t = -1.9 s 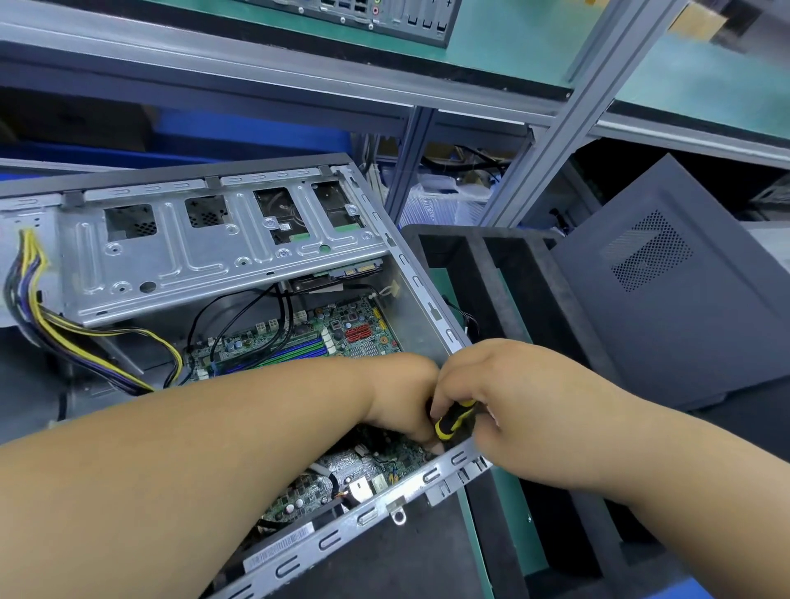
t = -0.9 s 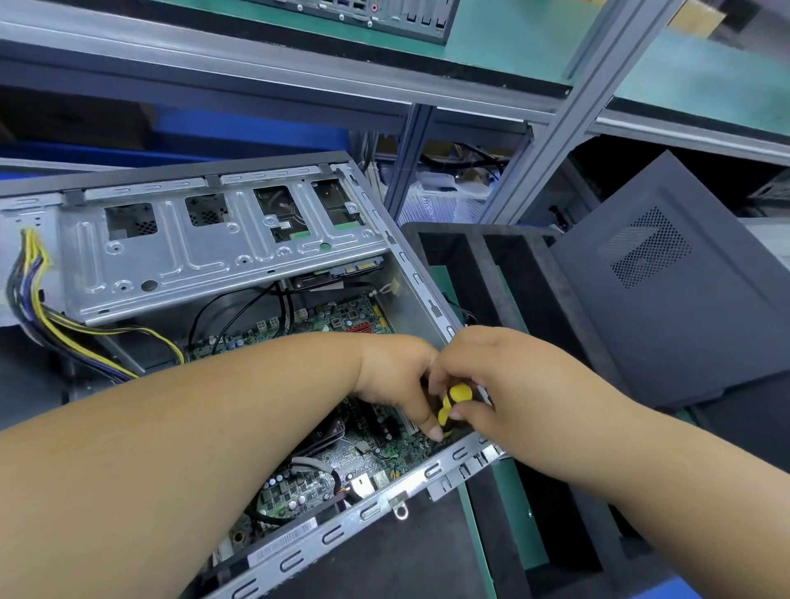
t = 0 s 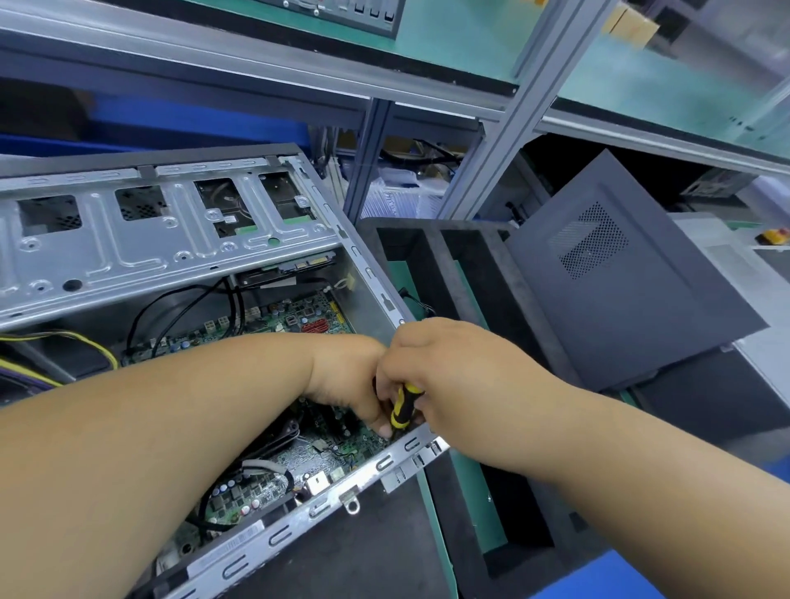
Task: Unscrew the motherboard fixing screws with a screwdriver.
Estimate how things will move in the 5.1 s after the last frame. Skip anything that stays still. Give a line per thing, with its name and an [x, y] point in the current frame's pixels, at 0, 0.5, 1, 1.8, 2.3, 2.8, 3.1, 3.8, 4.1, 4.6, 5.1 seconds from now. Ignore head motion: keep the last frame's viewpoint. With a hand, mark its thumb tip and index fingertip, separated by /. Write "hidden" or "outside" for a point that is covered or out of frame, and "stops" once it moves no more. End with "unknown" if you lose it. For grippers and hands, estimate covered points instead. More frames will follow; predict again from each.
yellow and black screwdriver: [404, 409] [402, 407] [403, 405] [546, 283] [619, 286] [507, 308] [303, 387] [163, 483] [182, 509] [187, 511] [188, 516]
left hand: [396, 435]/[405, 416] [389, 433]/[395, 420] [376, 437]/[395, 413] [378, 334]/[375, 334] [552, 374]/[561, 345] [397, 368]/[425, 351] [98, 463]/[124, 448] [59, 466]/[44, 427] stops
right hand: [421, 406]/[379, 399] [386, 403]/[381, 387] [390, 392]/[389, 383] [632, 259]/[609, 277] [639, 301]/[646, 288] [528, 328]/[518, 300] [303, 388]/[324, 376] [157, 493]/[166, 461] [179, 515]/[179, 486] [174, 518]/[172, 492] [174, 519]/[168, 501]

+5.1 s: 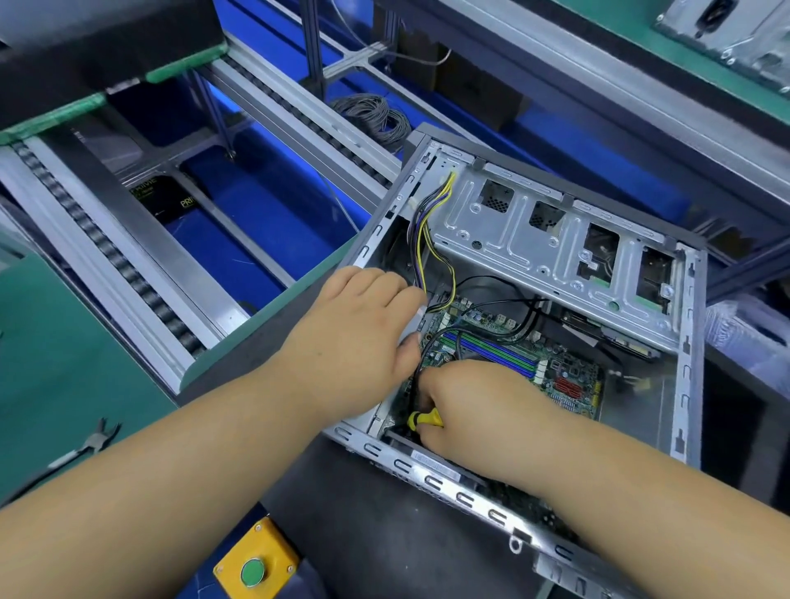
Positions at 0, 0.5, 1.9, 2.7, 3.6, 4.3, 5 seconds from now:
yellow and black screwdriver: [423, 420] [413, 414] [420, 399] [422, 401] [427, 396] [427, 396] [437, 389]
right hand: [419, 414]/[420, 400] [396, 405]/[420, 393] [414, 401]/[415, 380] [410, 406]/[428, 390] [408, 389]/[424, 372] [409, 389]/[424, 376] [424, 388]/[432, 381]

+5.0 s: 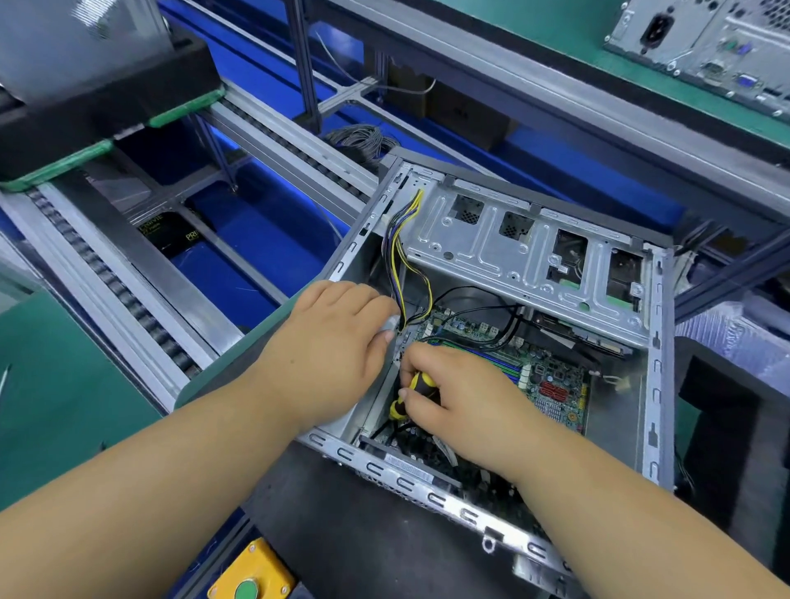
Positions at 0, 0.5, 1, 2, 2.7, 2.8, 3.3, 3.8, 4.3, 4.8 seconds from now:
yellow and black screwdriver: [410, 394] [400, 407] [483, 383] outside [729, 477] [617, 409] [457, 313] [438, 323] [427, 320] [428, 316]
left hand: [383, 328]/[386, 319] [384, 329]/[387, 322] [391, 326]/[408, 297] outside [545, 408]/[547, 411] [477, 352]/[485, 355] [417, 296]/[423, 303] [400, 280]/[415, 288] [397, 281]/[404, 292] [397, 278]/[408, 288]
right hand: [397, 394]/[404, 386] [387, 407]/[394, 392] [484, 366]/[492, 367] outside outside [678, 396]/[671, 409] [457, 301]/[466, 305] [429, 311]/[442, 305] [426, 316]/[430, 305] [426, 311]/[429, 293]

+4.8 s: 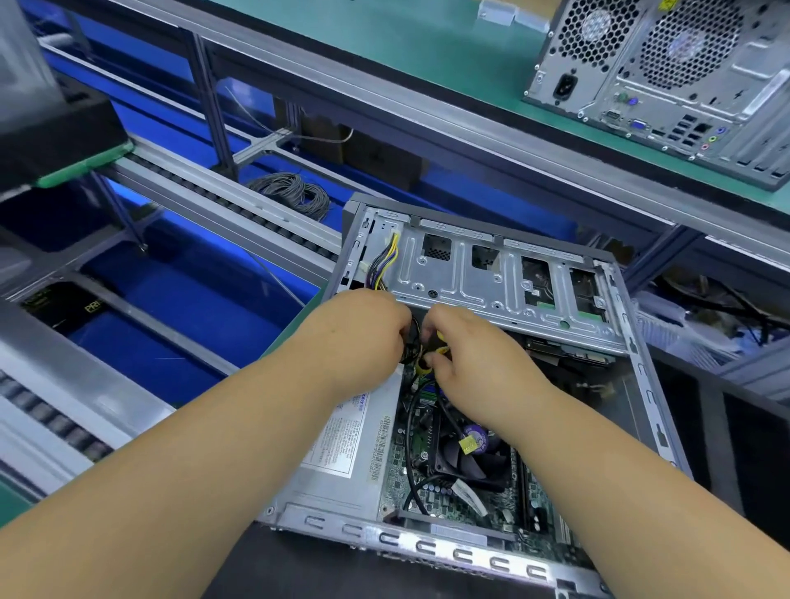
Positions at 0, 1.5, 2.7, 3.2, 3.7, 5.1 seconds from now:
right hand: [425, 353]/[425, 334] [423, 366]/[429, 352] [424, 354]/[445, 344] [420, 349]/[439, 342] stops

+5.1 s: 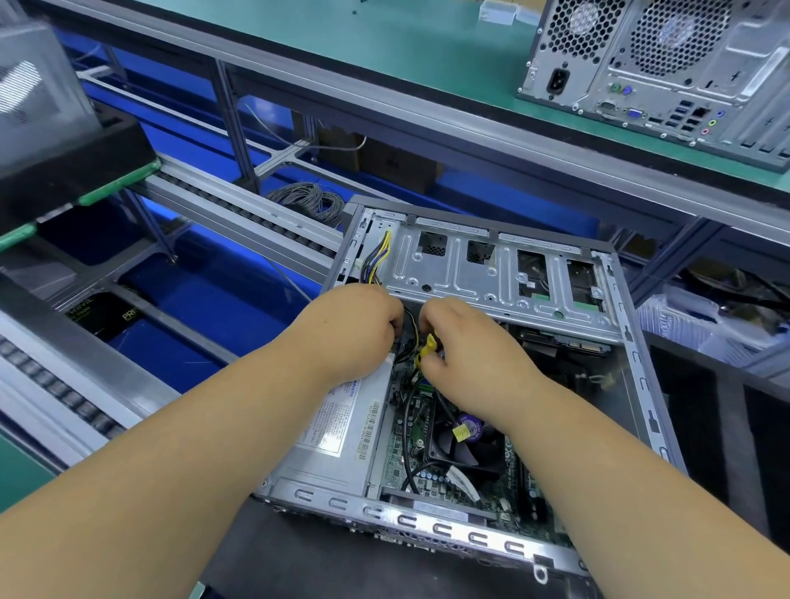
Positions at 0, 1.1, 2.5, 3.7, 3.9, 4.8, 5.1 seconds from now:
yellow and black screwdriver: [427, 350] [430, 346] [419, 348] [653, 362] [740, 414] [422, 354] [422, 355]
left hand: [378, 319]/[391, 331] [380, 318]/[394, 331] [376, 322]/[395, 324] [504, 362]/[501, 374] [531, 387]/[529, 410] [373, 324]/[390, 326] [380, 326]/[399, 327]
right hand: [426, 350]/[428, 333] [419, 343]/[429, 328] [416, 350]/[418, 342] [686, 340]/[720, 349] [782, 388]/outside [427, 353]/[423, 341] [430, 353]/[422, 339]

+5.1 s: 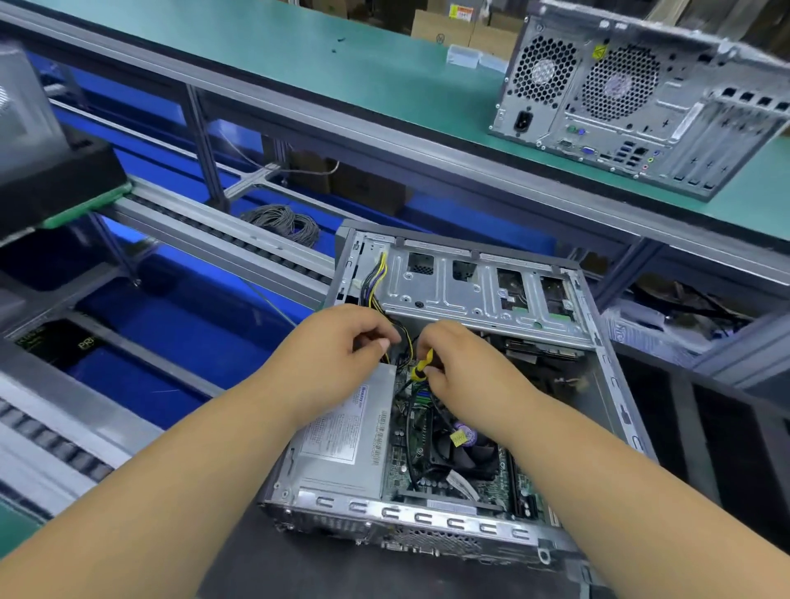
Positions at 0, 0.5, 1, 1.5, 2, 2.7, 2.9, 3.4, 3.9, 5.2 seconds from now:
yellow and black screwdriver: [421, 367] [616, 368] outside outside [557, 365] [439, 350] [431, 355] [429, 358] [439, 351] [433, 349]
yellow and black power cable bundle: [372, 289] [372, 289] [372, 289] [372, 289] [372, 289] [370, 299] [354, 290] [351, 289] [344, 298] [339, 300]
left hand: [384, 341]/[403, 341] [493, 396]/[488, 363] [748, 498]/[701, 513] [755, 515]/[748, 505] [426, 365]/[438, 364] [415, 356]/[419, 355] [398, 353]/[377, 364] [397, 366]/[384, 371] [368, 380]/[375, 365] [383, 372]/[389, 359]
right hand: [428, 364]/[420, 351] [631, 361]/[653, 356] outside outside [559, 347]/[568, 356] [438, 355]/[437, 345] [431, 362]/[428, 345] [426, 363]/[423, 344] [439, 353]/[439, 334] [429, 352]/[432, 338]

